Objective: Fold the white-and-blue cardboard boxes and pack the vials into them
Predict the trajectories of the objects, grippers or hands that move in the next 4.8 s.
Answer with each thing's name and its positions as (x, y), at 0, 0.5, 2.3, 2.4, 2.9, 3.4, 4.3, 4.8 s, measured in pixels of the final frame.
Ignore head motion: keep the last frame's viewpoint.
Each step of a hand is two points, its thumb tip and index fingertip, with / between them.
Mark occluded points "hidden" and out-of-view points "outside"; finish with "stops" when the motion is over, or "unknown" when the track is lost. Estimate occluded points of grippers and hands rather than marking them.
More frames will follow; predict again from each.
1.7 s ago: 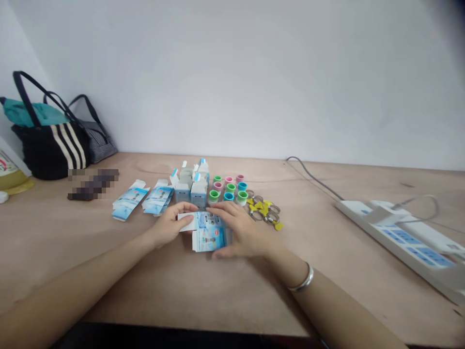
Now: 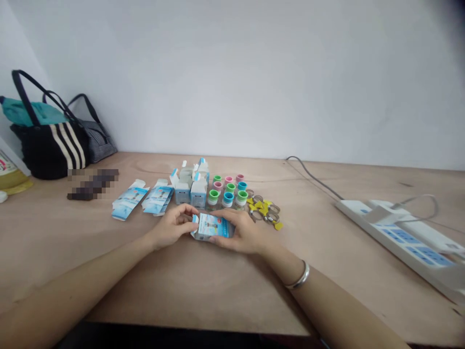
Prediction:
white-and-blue cardboard box: (213, 227) (212, 228) (179, 194) stops
white-and-blue cardboard box: (158, 197) (158, 197) (158, 197) (158, 197) (160, 191) (157, 186) (208, 206) (209, 224)
left hand: (198, 224)/(197, 214) (203, 245)/(204, 209) unknown
right hand: (213, 238)/(207, 215) (212, 239)/(206, 215) (213, 233)/(210, 216) (213, 233)/(210, 216) (212, 236)/(209, 220) (211, 235)/(208, 222) (242, 199)/(217, 197) (215, 245)/(211, 210)

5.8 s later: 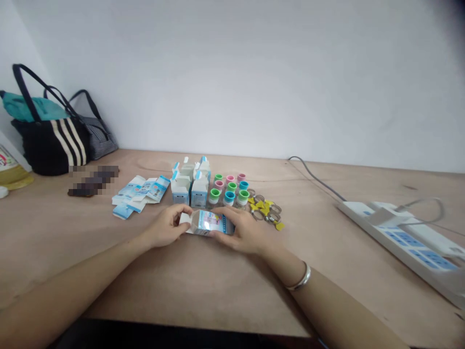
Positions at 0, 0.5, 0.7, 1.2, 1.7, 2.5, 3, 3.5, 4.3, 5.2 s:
white-and-blue cardboard box: (210, 223) (210, 224) (211, 223) (212, 223) (208, 229) (156, 158) (164, 163) (174, 169) stops
white-and-blue cardboard box: (151, 189) (151, 189) (151, 189) (151, 189) (151, 189) (151, 189) (151, 189) (147, 166) (214, 218) (209, 220)
left hand: (190, 225)/(193, 215) (193, 225)/(195, 209) (194, 218)/(195, 209) (199, 230)/(204, 210) (202, 233)/(208, 222) (165, 171)/(158, 162) unknown
right hand: (214, 231)/(211, 214) (210, 232)/(205, 215) (210, 231)/(208, 214) (210, 233)/(209, 213) (207, 237)/(208, 226) (213, 231)/(209, 209) (211, 238)/(206, 214) (212, 234)/(207, 212) (217, 223)/(215, 197) (215, 232)/(205, 217)

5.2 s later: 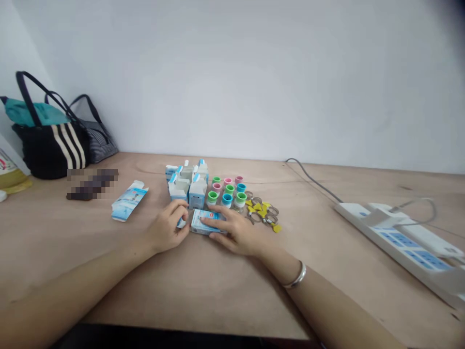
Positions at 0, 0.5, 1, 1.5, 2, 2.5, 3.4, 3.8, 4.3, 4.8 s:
white-and-blue cardboard box: (206, 222) (207, 224) (206, 225) (207, 226) (205, 230) (204, 231) (153, 188) (164, 184) stops
white-and-blue cardboard box: (129, 201) (129, 201) (129, 201) (129, 201) (129, 201) (129, 201) (129, 201) (129, 201) (135, 192) (207, 220)
left hand: (184, 222)/(185, 220) (187, 225)/(187, 222) (180, 224)/(185, 220) (174, 226)/(186, 224) (186, 223)/(189, 216) (190, 221)/(190, 214) (155, 204)/(154, 190) (171, 203)/(163, 186) (136, 198)/(131, 186) (178, 226)/(192, 224)
right hand: (212, 234)/(203, 219) (212, 237)/(201, 223) (212, 237)/(202, 219) (212, 239)/(202, 222) (211, 244)/(200, 225) (210, 245)/(199, 227) (209, 247)/(201, 223) (208, 248)/(201, 226) (209, 248)/(201, 228) (234, 199)/(218, 206)

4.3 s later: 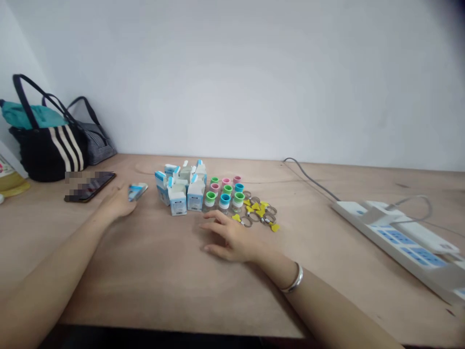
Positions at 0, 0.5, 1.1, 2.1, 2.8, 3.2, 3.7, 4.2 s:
white-and-blue cardboard box: (134, 193) (204, 220) (209, 227) (209, 231) (212, 236) (210, 230) (212, 227) (212, 226)
left hand: (135, 199)/(130, 187) (176, 226)/(191, 225) (199, 239)/(203, 218) (192, 231)/(196, 216) (189, 231)/(190, 229) (188, 232)/(193, 223) (186, 226)/(189, 216) (192, 236)/(197, 227)
right hand: (208, 248)/(200, 228) (232, 199)/(217, 206) (210, 241)/(206, 220) (209, 239)/(203, 219) (213, 245)/(209, 211) (215, 245)/(208, 220) (215, 240)/(210, 216) (215, 240)/(209, 217)

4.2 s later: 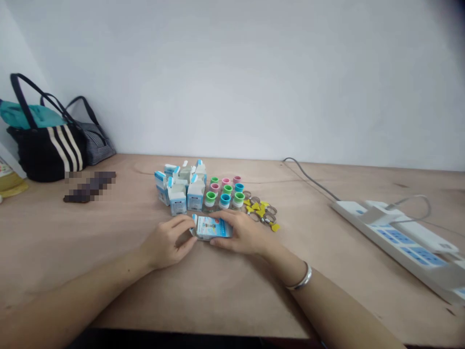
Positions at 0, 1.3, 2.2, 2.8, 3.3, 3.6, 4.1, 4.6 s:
white-and-blue cardboard box: (212, 227) (210, 215) (207, 221) (207, 222) (209, 216) (207, 214) (207, 215) (206, 218)
vial with blue rim: (225, 201) (225, 201) (225, 201) (225, 201) (225, 201) (225, 201) (211, 193) (206, 205)
left hand: (192, 236)/(197, 227) (199, 228)/(206, 213) (203, 232)/(204, 212) (199, 228)/(199, 212) (205, 226)/(203, 208) (203, 223)/(200, 204) (204, 224)/(197, 201) (205, 227)/(200, 198)
right hand: (214, 240)/(209, 217) (211, 233)/(212, 204) (211, 234)/(212, 207) (218, 219)/(223, 222) (227, 203)/(226, 202) (225, 202)/(227, 201) (216, 191)/(219, 191) (205, 210)/(209, 205)

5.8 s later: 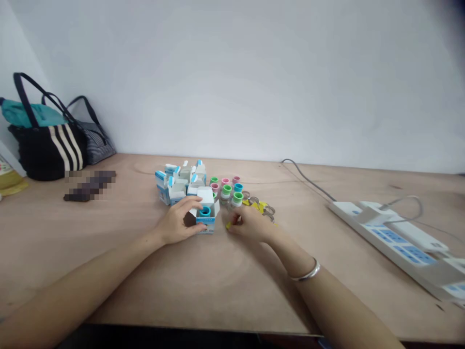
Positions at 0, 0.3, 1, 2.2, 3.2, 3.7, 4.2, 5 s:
white-and-blue cardboard box: (206, 216) (205, 216) (206, 218) (206, 218) (209, 218) (207, 220) (207, 219) (149, 196)
metal hose clamp with yellow key: (233, 224) (237, 227) (213, 202) (213, 213) hidden hidden hidden hidden
left hand: (203, 226)/(202, 209) (203, 225)/(202, 209) (204, 225)/(202, 209) (204, 225)/(202, 205) (204, 226)/(198, 210) (204, 227)/(201, 203) (204, 226)/(203, 203) (151, 200)/(153, 180)
right hand: (232, 227)/(234, 226) (232, 226)/(231, 227) (213, 193)/(210, 196) (216, 209)/(217, 210) (214, 206)/(213, 198) (208, 215)/(209, 215) (207, 221)/(206, 220) (215, 208)/(213, 210)

